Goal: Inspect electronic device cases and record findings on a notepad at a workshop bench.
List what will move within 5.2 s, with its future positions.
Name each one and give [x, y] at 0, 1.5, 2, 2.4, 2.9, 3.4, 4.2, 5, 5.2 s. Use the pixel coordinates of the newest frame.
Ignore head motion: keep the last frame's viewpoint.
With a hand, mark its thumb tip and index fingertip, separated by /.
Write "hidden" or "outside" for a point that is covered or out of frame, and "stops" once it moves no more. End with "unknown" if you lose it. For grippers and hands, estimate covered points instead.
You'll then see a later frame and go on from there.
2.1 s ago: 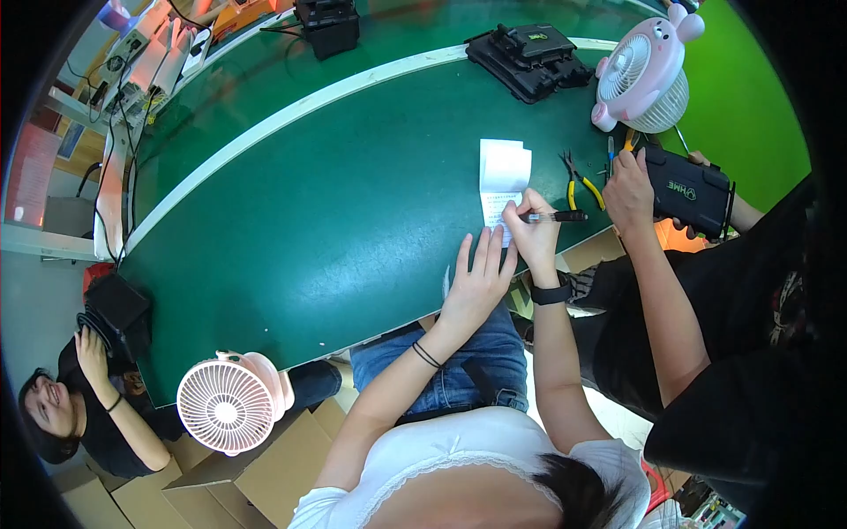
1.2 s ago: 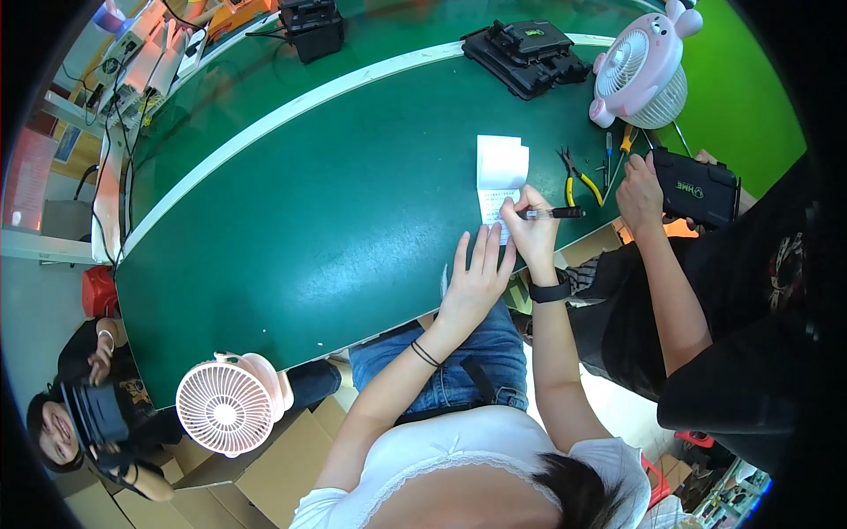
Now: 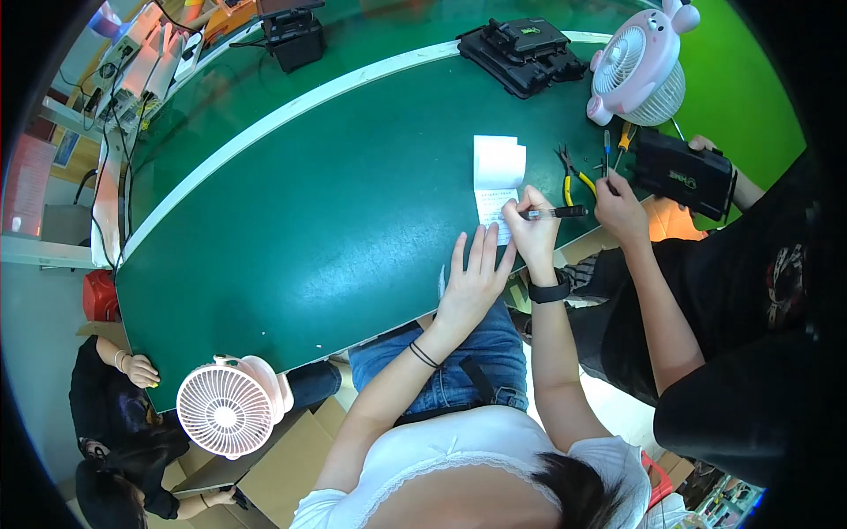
black pen: [555, 213] [556, 214] [556, 215] [560, 215] [560, 214] [560, 214] [564, 212] [566, 213] [576, 226]
left hand: [496, 269]/[506, 242] [494, 268]/[508, 239] [494, 267]/[509, 238] [494, 267]/[508, 237] [494, 267]/[511, 237] [494, 267]/[509, 236] [493, 267]/[512, 235] [495, 266]/[511, 234] [510, 280]/[511, 234]
right hand: [508, 200]/[523, 212] [514, 201]/[526, 212] [516, 201]/[527, 213] [518, 200]/[530, 212] [519, 201]/[531, 213] [519, 200]/[532, 211] [524, 199]/[537, 210] [527, 199]/[541, 211] [535, 191]/[548, 214]

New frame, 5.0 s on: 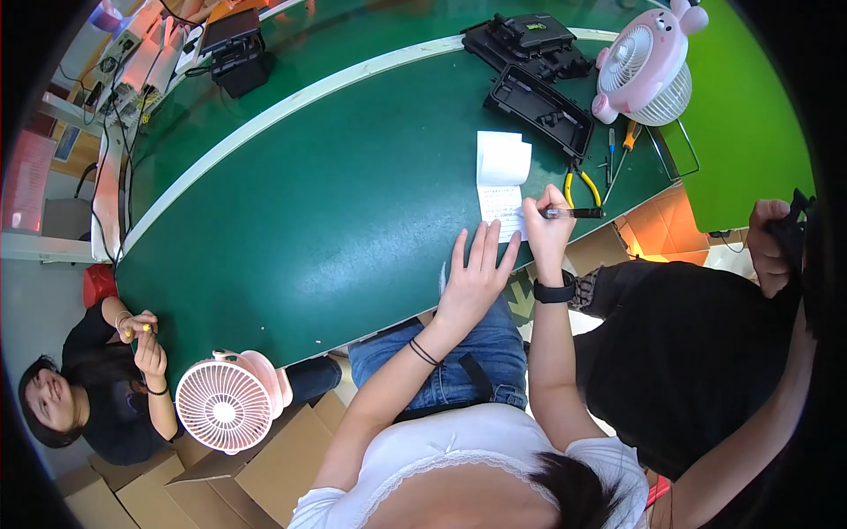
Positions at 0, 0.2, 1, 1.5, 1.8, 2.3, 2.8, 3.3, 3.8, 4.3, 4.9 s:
black pen: [568, 213] [577, 226] [539, 186] [546, 199] stops
black case with solar panel lid: [237, 54] [237, 54] [237, 54] [231, 65] [229, 90] [374, 148] [379, 143] [374, 166] [382, 239] [383, 211] [381, 229]
coiled black cable: hidden hidden hidden hidden hidden hidden hidden hidden [346, 292] [364, 286] [190, 290]
left hand: [495, 265]/[512, 233] [509, 279]/[511, 233] [268, 89]/[252, 72] [259, 101]/[254, 84] [261, 125]/[251, 105] [486, 298]/[472, 232] [395, 233]/[389, 203] [328, 194]/[303, 163] [302, 197]/[293, 177] [399, 277]/[383, 223] [224, 303]/[235, 290]
right hand: [529, 198]/[543, 210] [536, 190]/[549, 213] [543, 200]/[533, 194] [420, 224]/[408, 186] [332, 231]/[352, 152] [359, 248]/[429, 196] [384, 224]/[463, 163] [408, 228]/[459, 135] [448, 290]/[449, 191] [454, 290]/[458, 173] [457, 289]/[453, 181]

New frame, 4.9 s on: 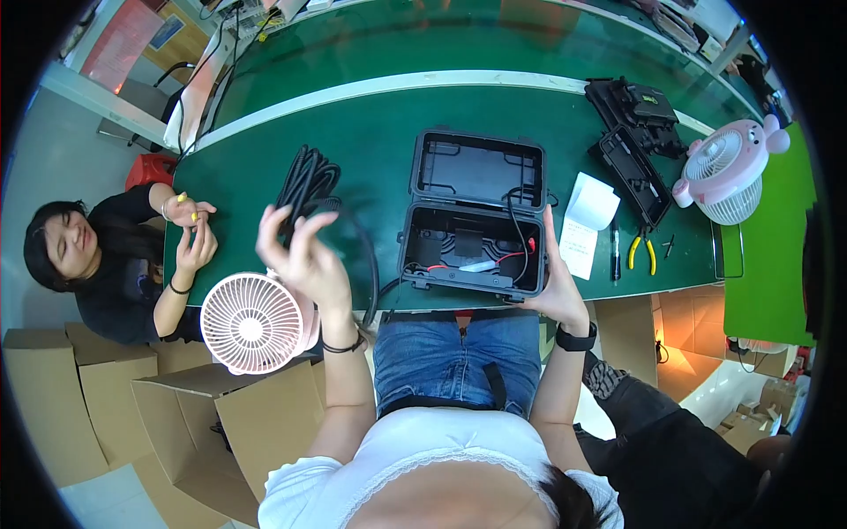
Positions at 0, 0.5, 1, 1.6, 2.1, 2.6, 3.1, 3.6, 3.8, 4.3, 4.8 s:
coiled black cable: [308, 188] [264, 219] stops
left hand: [304, 224]/[323, 216] [304, 286]/[274, 284] [413, 294]/[423, 279] [456, 291]/[453, 258] [450, 300]/[418, 288] [452, 295]/[416, 280] [457, 268]/[411, 248] [457, 274]/[410, 254] [457, 277]/[411, 257] [437, 258]/[396, 246] [435, 245]/[405, 210]
right hand: [515, 299]/[549, 203] [518, 298]/[548, 203] [520, 298]/[549, 201] [563, 277]/[578, 188] [518, 176]/[530, 138] [542, 179]/[556, 140] [549, 189]/[549, 151] [543, 197]/[549, 149] [544, 239]/[550, 176] [497, 263]/[523, 223] [493, 257]/[520, 213]

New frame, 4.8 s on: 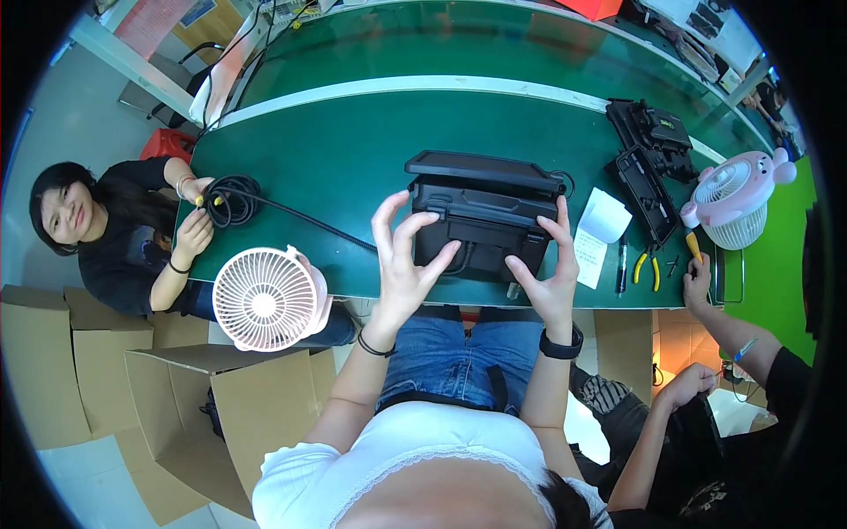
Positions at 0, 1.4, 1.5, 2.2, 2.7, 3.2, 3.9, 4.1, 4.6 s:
black case with solar panel lid: [483, 216] [482, 209] [482, 208] [479, 194] [489, 193] [473, 217] [464, 221] [464, 209] [461, 214]
left hand: [455, 240]/[431, 202] [451, 229]/[429, 207] [449, 226]/[430, 205] [436, 195]/[400, 149] [493, 211]/[508, 161] [483, 266]/[498, 242] [474, 275]/[487, 260] [475, 262]/[483, 240] [456, 260]/[457, 241]
right hand: [508, 258]/[539, 217] [505, 246]/[532, 216] [512, 240]/[539, 204] [530, 209]/[555, 177] [528, 207]/[550, 175] [556, 217]/[574, 197] [563, 230]/[568, 214] [556, 228]/[559, 211] [525, 216]/[533, 204]

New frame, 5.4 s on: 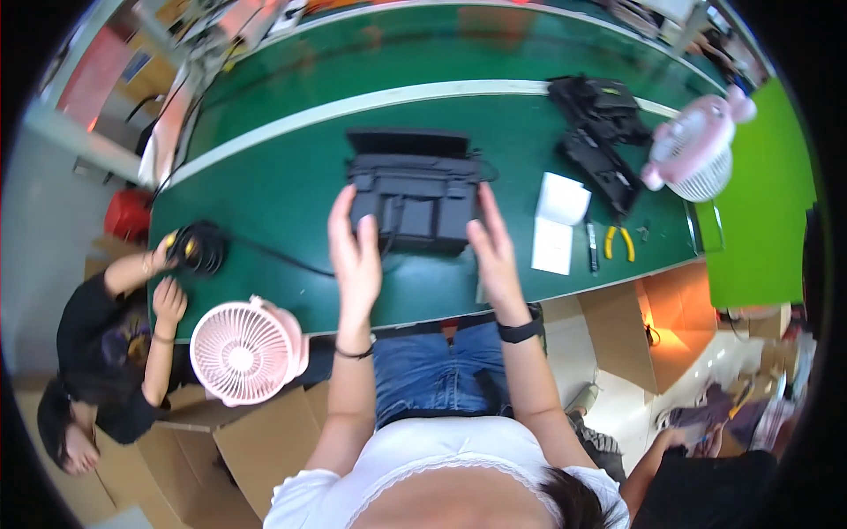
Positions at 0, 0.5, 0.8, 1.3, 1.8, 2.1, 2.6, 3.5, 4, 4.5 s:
black pen: [592, 243] [592, 243] [592, 243] [592, 243] [592, 243] [592, 243] [592, 243] [592, 243] [592, 243] [584, 217]
black case with solar panel lid: [413, 192] [407, 194] [405, 189] [385, 187] [330, 179] [247, 181] [261, 177] [267, 165] stops
left hand: [365, 219]/[349, 190] [367, 226]/[346, 197] [366, 222]/[343, 193] [418, 265]/[394, 241] [385, 220]/[346, 197] [292, 191]/[251, 165] [320, 202]/[281, 183] [518, 269]/[526, 235] [523, 252]/[530, 225] [527, 263]/[533, 227]
right hand: [468, 222]/[485, 184] [469, 220]/[479, 188] [471, 218]/[488, 185] [409, 267]/[467, 212] [397, 290]/[385, 241] [476, 243]/[472, 225] [550, 230]/[556, 217] [580, 236]/[586, 222] [602, 232]/[604, 223] [584, 229]/[587, 217]

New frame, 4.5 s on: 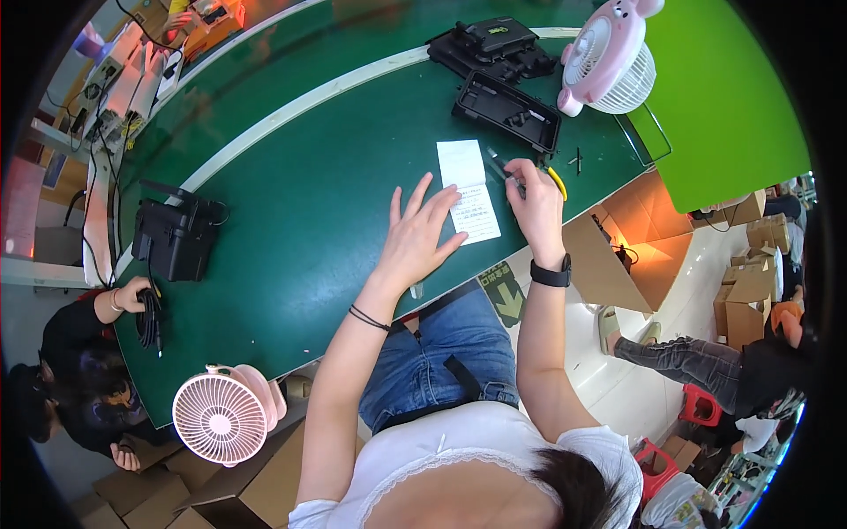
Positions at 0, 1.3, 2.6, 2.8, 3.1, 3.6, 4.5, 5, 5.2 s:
black pen: [506, 169] [527, 223] [525, 218] stops
left hand: [461, 235]/[455, 196] [483, 282]/[473, 235] [463, 266]/[475, 237] stops
right hand: [513, 180]/[512, 167] [482, 200]/[496, 214] unknown

